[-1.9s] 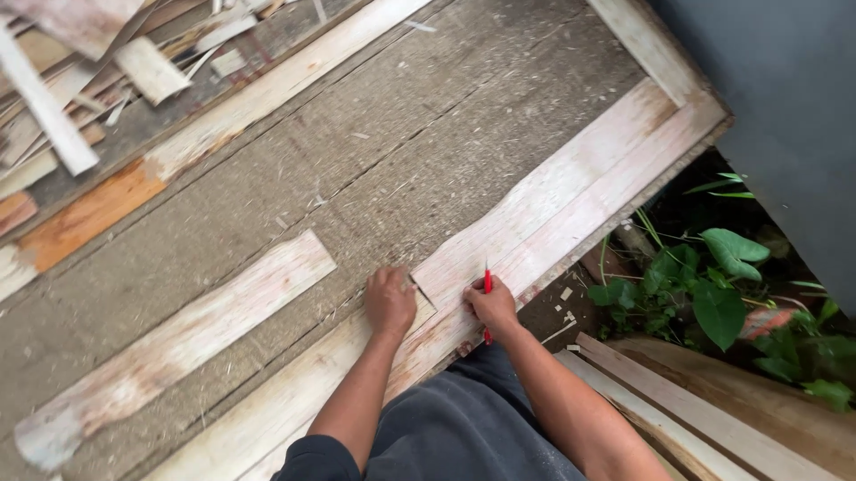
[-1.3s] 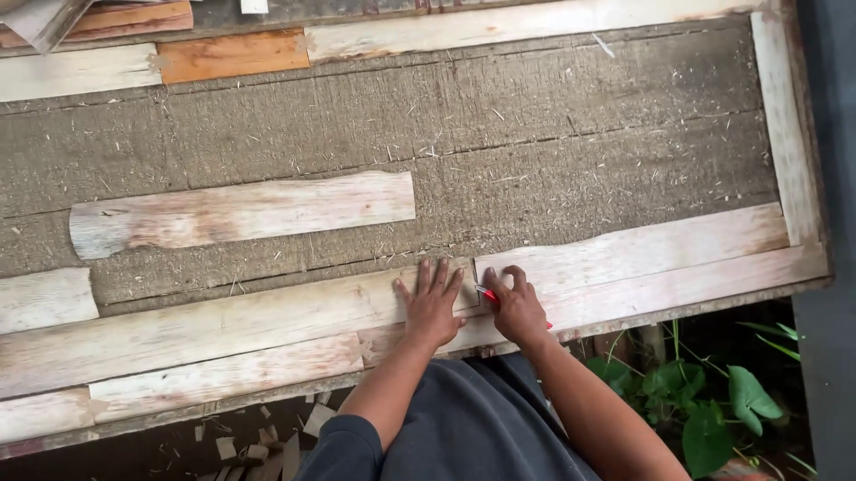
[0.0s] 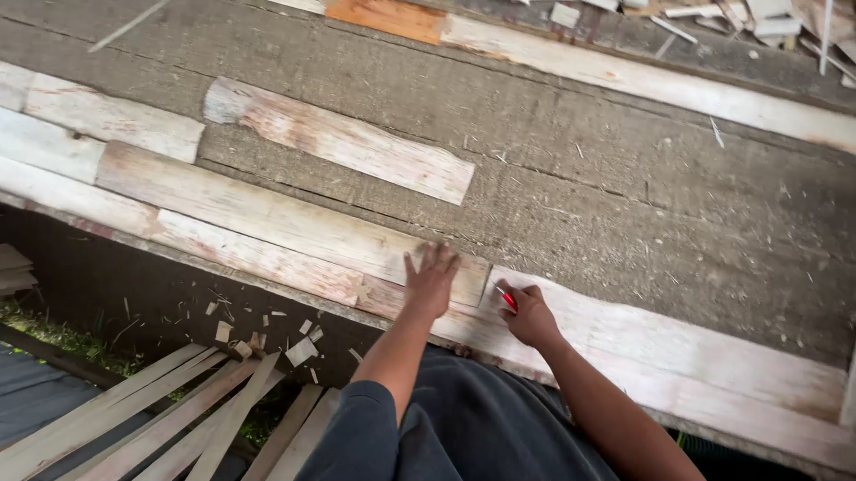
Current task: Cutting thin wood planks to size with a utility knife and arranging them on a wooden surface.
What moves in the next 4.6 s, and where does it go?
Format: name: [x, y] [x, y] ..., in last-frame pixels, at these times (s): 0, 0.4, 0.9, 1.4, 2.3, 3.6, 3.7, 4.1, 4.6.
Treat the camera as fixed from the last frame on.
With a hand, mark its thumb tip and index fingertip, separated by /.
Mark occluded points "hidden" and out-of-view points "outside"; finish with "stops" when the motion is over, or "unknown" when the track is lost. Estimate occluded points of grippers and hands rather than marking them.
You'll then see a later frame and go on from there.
red utility knife: [508, 299] [505, 293] [505, 295] [529, 302] [538, 293] [489, 193] [491, 197] [507, 202] [473, 191]
long pinkish-white plank with wavy edge: [665, 343] [653, 333] [654, 329] [652, 327] [651, 328] [631, 299] stops
left hand: [439, 290]/[460, 254] [445, 295]/[456, 253] [457, 306]/[484, 271] [468, 310]/[485, 278] [464, 290]/[476, 273] [430, 184]/[451, 154] [431, 192]/[453, 160] [442, 188]/[460, 166] [440, 190]/[455, 163]
right hand: [499, 311]/[504, 284] [498, 306]/[503, 283] [500, 307]/[504, 282] [529, 315]/[539, 288] [533, 306]/[544, 287] [470, 198]/[478, 204] [474, 199]/[484, 204] [491, 206]/[506, 206] [455, 200]/[470, 199]

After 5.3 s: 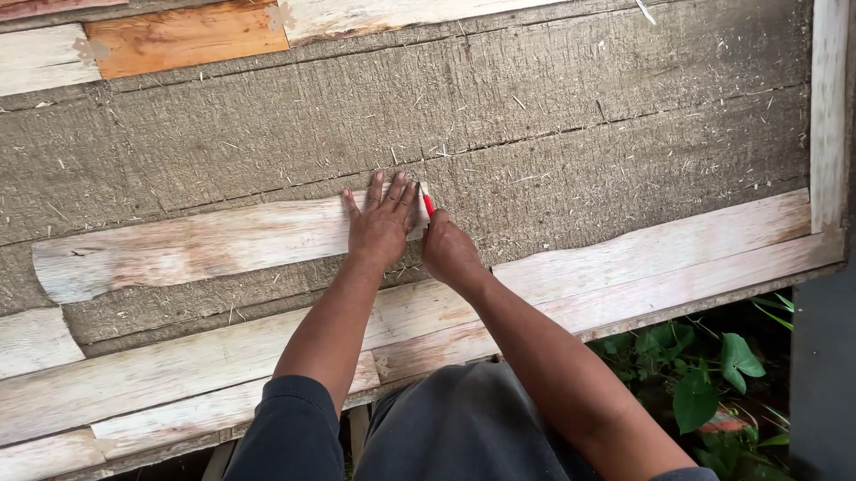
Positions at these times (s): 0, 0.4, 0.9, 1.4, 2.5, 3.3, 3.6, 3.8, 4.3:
red utility knife: [429, 204] [435, 199] [430, 207] [429, 207] [431, 203] [433, 219] [435, 221] [435, 225] [437, 240]
right hand: [419, 238]/[432, 234] [436, 221]/[446, 222] [424, 238]/[435, 235] [424, 238]/[435, 233] [418, 234]/[430, 232] [428, 253]/[437, 246] [430, 252]/[440, 245] [430, 258]/[441, 248] [433, 271]/[445, 262]

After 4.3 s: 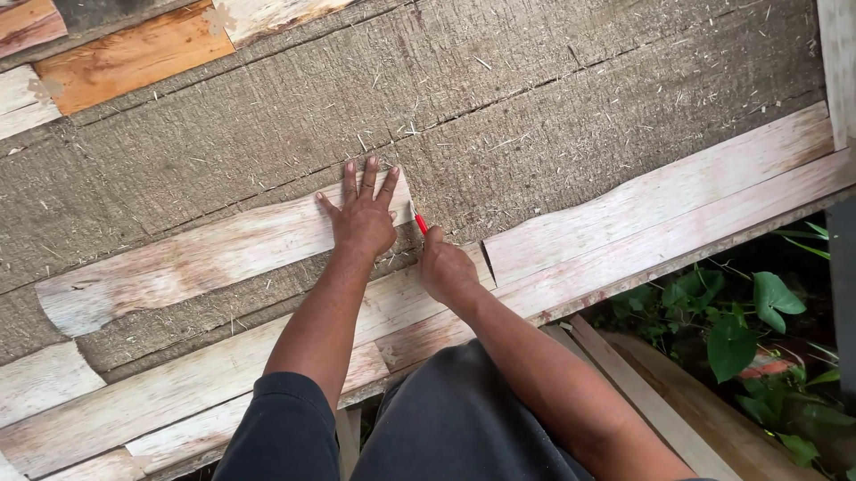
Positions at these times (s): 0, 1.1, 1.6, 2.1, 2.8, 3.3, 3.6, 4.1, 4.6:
red utility knife: [421, 224] [538, 243] [531, 243] [523, 244] [512, 253] [517, 255] [617, 204] [663, 176] [663, 172]
long pinkish-white plank with wavy edge: [658, 191] [658, 191] [657, 196] [659, 188] [660, 187] [661, 185] [666, 183] [641, 183] [624, 193]
left hand: [393, 217]/[394, 173] [460, 278]/[477, 241] [493, 286]/[494, 261] [480, 243]/[475, 237] [477, 241]/[474, 239] [477, 241]/[474, 238] [522, 250]/[527, 217] [583, 260]/[583, 218] [609, 260]/[593, 215]
right hand: [421, 257]/[433, 245] [520, 264]/[535, 261] [516, 265]/[532, 258] [523, 268]/[528, 261] [515, 279]/[518, 267] [516, 280]/[518, 268] [611, 225]/[618, 214] [682, 204]/[667, 193] [669, 190]/[665, 188]

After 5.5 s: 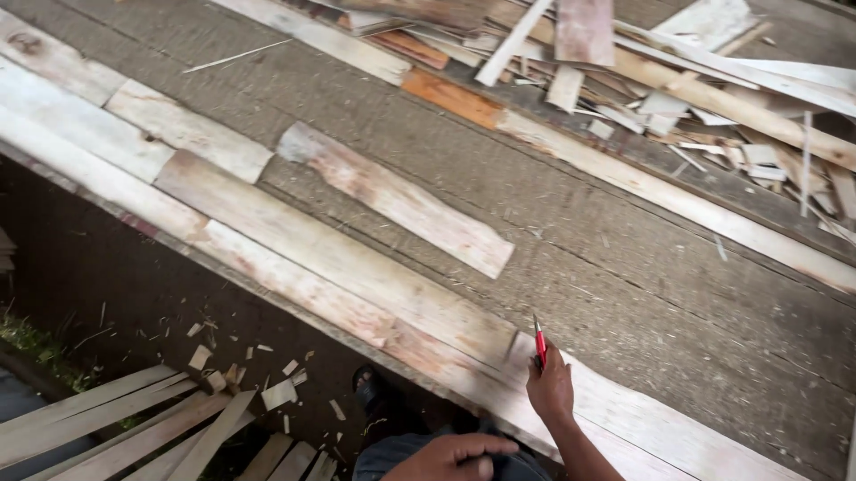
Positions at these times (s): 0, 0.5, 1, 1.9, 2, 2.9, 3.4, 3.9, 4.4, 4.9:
red utility knife: [540, 346] [462, 285] [400, 229] [389, 221] [391, 220] [348, 179] [365, 175] [364, 147] [364, 143] [349, 138]
pale wavy plank with brown stain: [395, 198] [395, 198] [395, 198] [386, 191] [392, 194] [396, 177] [400, 157] [412, 171] stops
left hand: [494, 461]/[515, 454] outside unknown
right hand: [533, 359]/[545, 342] [445, 290]/[454, 292] [385, 230]/[395, 231] [375, 204]/[382, 215] [377, 204]/[383, 215] [328, 165]/[338, 178] [350, 171]/[365, 179] [350, 151]/[364, 156] [345, 148]/[355, 157] [330, 146]/[337, 154]

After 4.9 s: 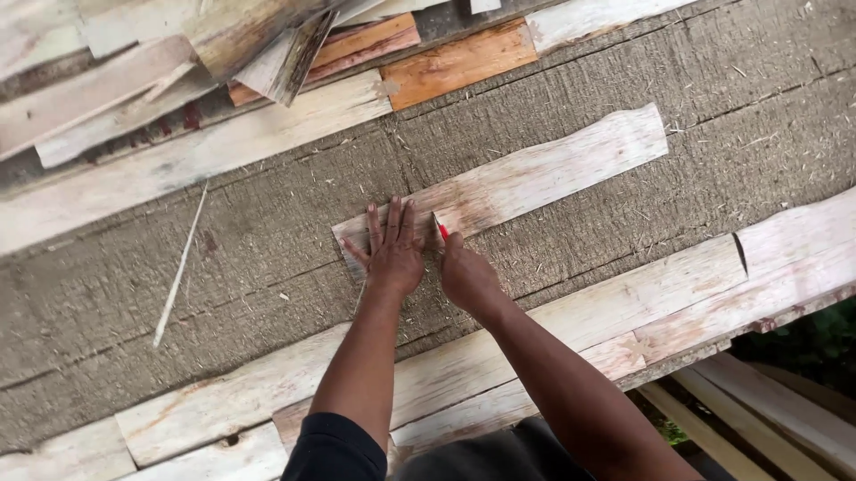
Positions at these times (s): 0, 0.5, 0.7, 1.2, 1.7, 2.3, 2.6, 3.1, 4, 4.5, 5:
red utility knife: [443, 232] [464, 273] [458, 238] [433, 211] [430, 214] [434, 224] [437, 234] [453, 255] [441, 223] [439, 223] [448, 245]
right hand: [443, 264]/[447, 260] [464, 294]/[472, 288] [450, 262]/[459, 263] [429, 235]/[437, 235] [430, 234]/[432, 233] [432, 260]/[436, 251] [429, 255]/[438, 255] [456, 287]/[465, 267] [438, 245]/[447, 248] [434, 246]/[444, 248] [444, 269]/[449, 267]

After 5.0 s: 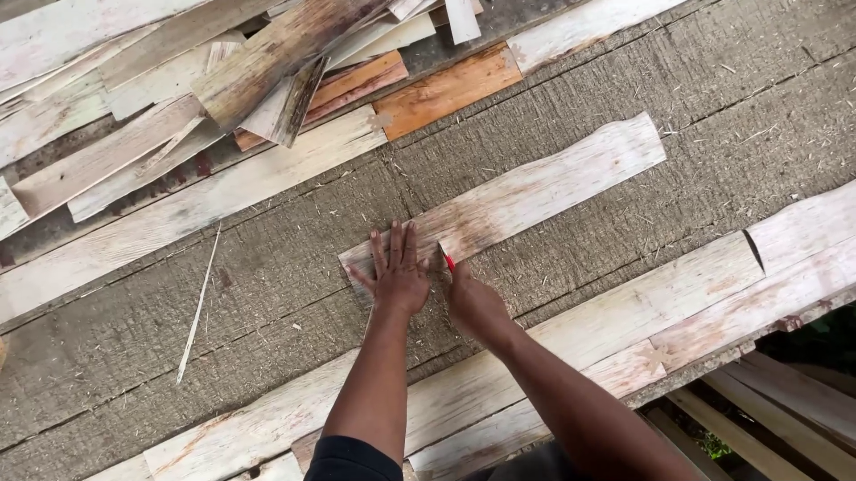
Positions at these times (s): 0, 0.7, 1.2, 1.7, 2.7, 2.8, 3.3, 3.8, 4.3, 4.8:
red utility knife: [449, 263] [471, 281] [433, 230] [441, 244] [461, 283] [465, 292] [487, 291] [468, 241] [469, 240] [525, 245]
pale wavy plank with brown stain: [507, 202] [507, 202] [507, 202] [507, 202] [507, 202] [507, 202] [507, 202] [527, 204] [550, 196] [545, 198]
short grey-stained wood offcut: hidden hidden hidden hidden hidden hidden hidden [393, 273] [389, 256] [347, 253]
left hand: [424, 257]/[410, 224] [424, 257]/[410, 224] [427, 255]/[412, 222] [425, 256]/[410, 224] [425, 258]/[412, 224] [426, 258]/[412, 225] [416, 279]/[387, 244] [372, 279]/[340, 278] [360, 274]/[347, 271] [425, 281]/[411, 280]
right hand: [447, 287]/[453, 285] [465, 306]/[473, 304] [428, 254]/[441, 254] [436, 266]/[447, 273] [460, 321]/[464, 307] [468, 331]/[469, 312] [487, 315]/[493, 311] [458, 264]/[472, 261] [461, 262]/[474, 259] [501, 255]/[513, 259]

